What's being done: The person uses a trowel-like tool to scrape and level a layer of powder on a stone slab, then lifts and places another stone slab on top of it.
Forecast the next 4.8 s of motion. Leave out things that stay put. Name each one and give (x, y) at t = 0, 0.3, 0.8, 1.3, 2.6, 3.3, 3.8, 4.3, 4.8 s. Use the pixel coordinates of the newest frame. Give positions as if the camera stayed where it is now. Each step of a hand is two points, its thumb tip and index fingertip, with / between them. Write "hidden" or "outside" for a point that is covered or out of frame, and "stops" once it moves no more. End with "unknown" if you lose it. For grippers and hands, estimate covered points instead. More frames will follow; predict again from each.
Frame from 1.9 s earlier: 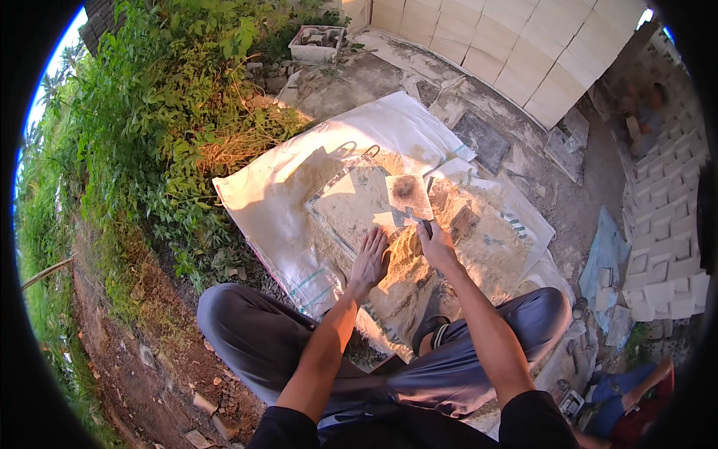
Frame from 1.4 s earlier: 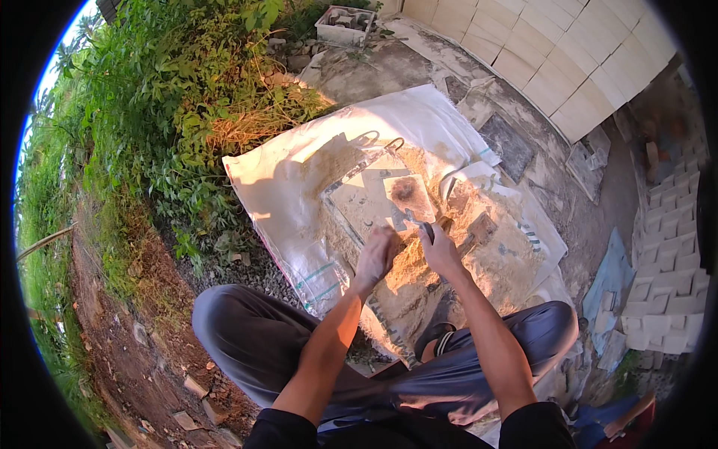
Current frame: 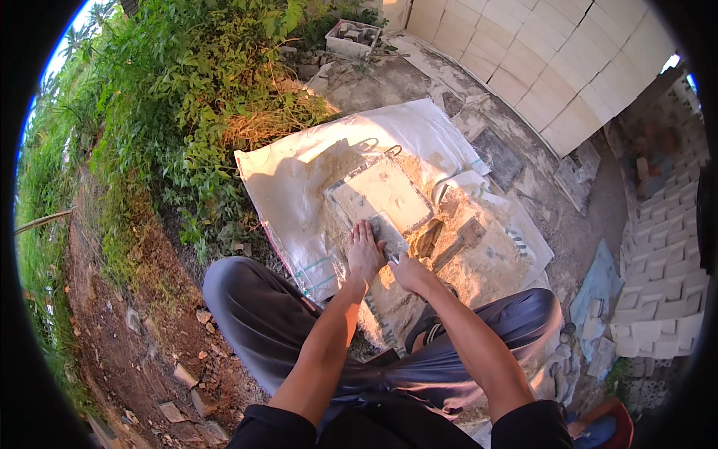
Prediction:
square metal trowel with dark handle: (388, 238) (401, 256) (374, 210) (398, 246) (372, 210) (358, 188) (394, 240) (362, 205) (409, 247)
left hand: (383, 243)/(365, 225) (396, 260)/(378, 241) (373, 221)/(358, 201) (390, 253)/(375, 232) (365, 214)/(353, 196) (352, 195)/(341, 176) (387, 246)/(372, 226) (356, 212)/(343, 193) (400, 251)/(385, 232)
right hand: (390, 261)/(403, 260) (405, 280)/(418, 278) (382, 235)/(395, 239) (399, 269)/(413, 270) (371, 230)/(383, 238) (358, 211)/(371, 217) (399, 265)/(412, 268) (364, 229)/(376, 234) (411, 271)/(424, 275)

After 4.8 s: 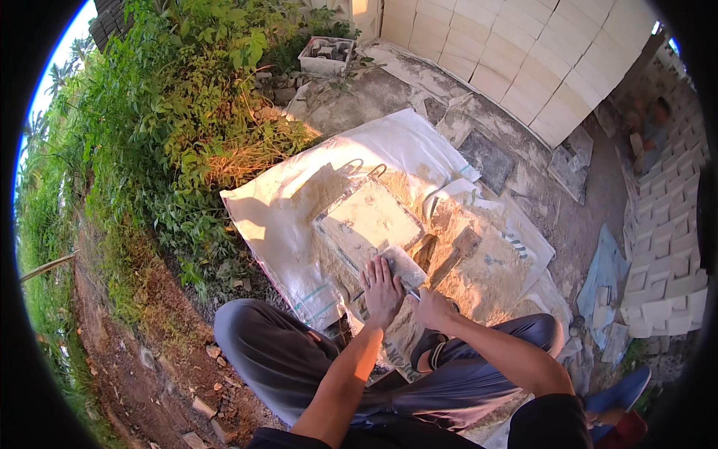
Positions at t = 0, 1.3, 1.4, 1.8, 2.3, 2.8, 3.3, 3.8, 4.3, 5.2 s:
square metal trowel with dark handle: (404, 269) (417, 265) (398, 241) (368, 211) (409, 276) (344, 220) (376, 262) (406, 271) (380, 196) (451, 234)
left hand: (395, 274)/(379, 256) (408, 268)/(395, 248) (392, 244)/(381, 223) (364, 219)/(355, 200) (403, 280)/(389, 262) (340, 228)/(326, 211) (370, 266)/(353, 248) (399, 275)/(383, 256) (374, 201)/(364, 181) (386, 255)/(388, 254)
right hand: (407, 295)/(421, 296) (419, 291)/(431, 295) (403, 267)/(415, 274) (371, 235)/(384, 242) (411, 302)/(424, 304) (347, 245)/(364, 250) (380, 288)/(396, 289) (412, 295)/(426, 299) (384, 213)/(396, 222) (460, 258)/(466, 269)

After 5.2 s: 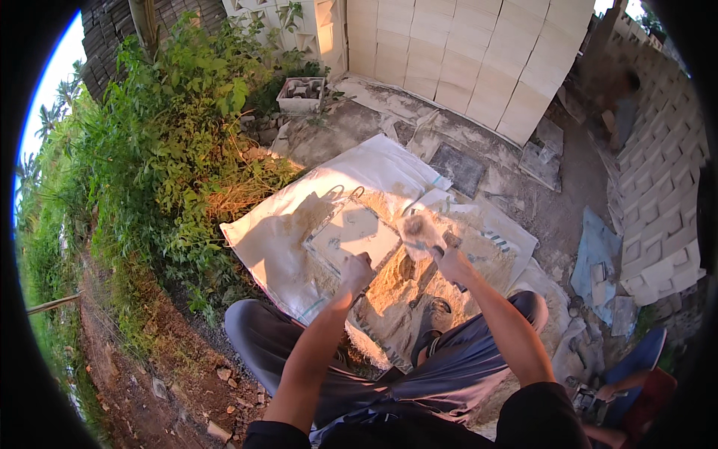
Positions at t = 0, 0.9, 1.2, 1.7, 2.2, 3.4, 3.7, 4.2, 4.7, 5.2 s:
square metal trowel with dark handle: (423, 235) (397, 185) (403, 186) (422, 211) (363, 222) (390, 209) (376, 215) (332, 242) (354, 263) (380, 282)
left hand: (370, 264)/(372, 264) (367, 258)/(359, 243) (368, 259)/(361, 243) (359, 264)/(351, 248) (336, 268)/(323, 253) (358, 271)/(345, 253) (355, 269)/(342, 252) (327, 249)/(309, 237) (359, 277)/(335, 262) (384, 295)/(359, 280)
right hand: (434, 254)/(444, 264) (405, 217)/(414, 222) (408, 217)/(418, 222) (423, 232)/(432, 234) (379, 247)/(390, 242) (396, 234)/(407, 235) (386, 239)/(398, 240) (338, 262)/(353, 258) (365, 284)/(379, 278) (391, 302)/(404, 294)

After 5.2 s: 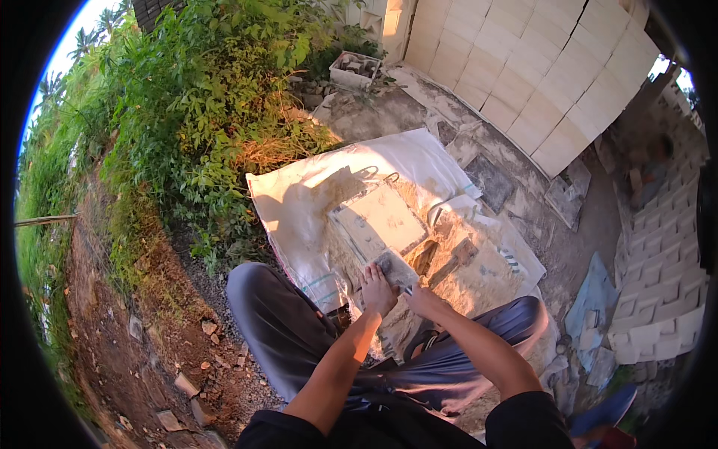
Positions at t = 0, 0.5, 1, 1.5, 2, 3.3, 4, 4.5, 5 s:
square metal trowel with dark handle: (397, 272) (346, 216) (373, 247) (404, 280) (393, 230) (412, 222) (423, 234) (420, 244) (364, 236)
left hand: (397, 286)/(376, 265) (343, 228)/(334, 211) (367, 256)/(358, 236) (398, 289)/(387, 269) (391, 239)/(382, 219) (406, 228)/(395, 210) (417, 241)/(404, 223) (408, 250)/(399, 232) (364, 239)/(351, 221)
right hand: (404, 294)/(416, 290) (349, 238)/(363, 238) (377, 269)/(390, 269) (409, 303)/(421, 300) (400, 251)/(410, 254) (420, 241)/(429, 248) (429, 252)/(438, 261) (422, 265)/(432, 270) (368, 257)/(382, 259)

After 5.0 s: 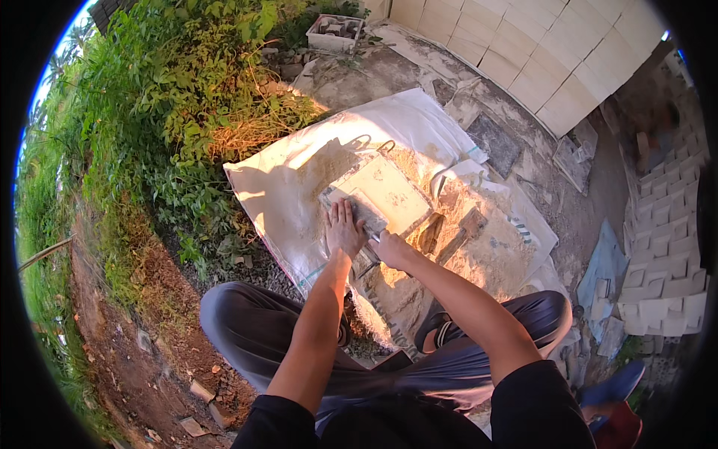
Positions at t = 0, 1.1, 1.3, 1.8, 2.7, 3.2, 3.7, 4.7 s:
square metal trowel with dark handle: (361, 217) (448, 234) (451, 239) (448, 239) (364, 185) (385, 241) (383, 217) (421, 288)
left hand: (362, 219)/(345, 200) (411, 265)/(409, 243) (418, 265)/(416, 241) (414, 261)/(416, 253) (367, 239)/(362, 221) (381, 249)/(365, 227) (381, 227)/(364, 205) (412, 280)/(404, 263)
right hand: (368, 241)/(384, 240) (435, 255)/(441, 258) (438, 264)/(441, 270) (437, 260)/(438, 270) (383, 211)/(394, 217) (399, 261)/(414, 259) (394, 241)/(408, 243) (420, 294)/(431, 288)

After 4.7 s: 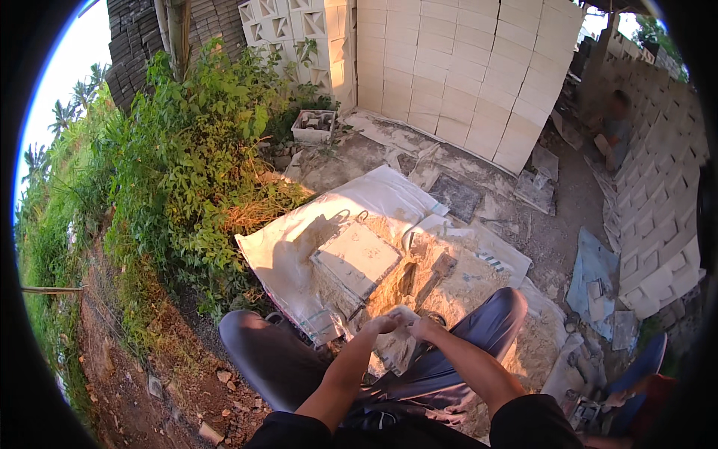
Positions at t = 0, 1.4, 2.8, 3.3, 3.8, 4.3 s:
square metal trowel with dark handle: (402, 319) (431, 230) stops
left hand: (397, 318)/(389, 306) (363, 254)/(363, 236) (266, 299)/(260, 303) (184, 191)/(183, 196) (190, 220)/(188, 227) (228, 260)/(226, 266)
right hand: (403, 325)/(414, 322) (394, 272)/(401, 282) outside (267, 386)/(270, 401) (323, 442)/(325, 447) (426, 317)/(442, 316)

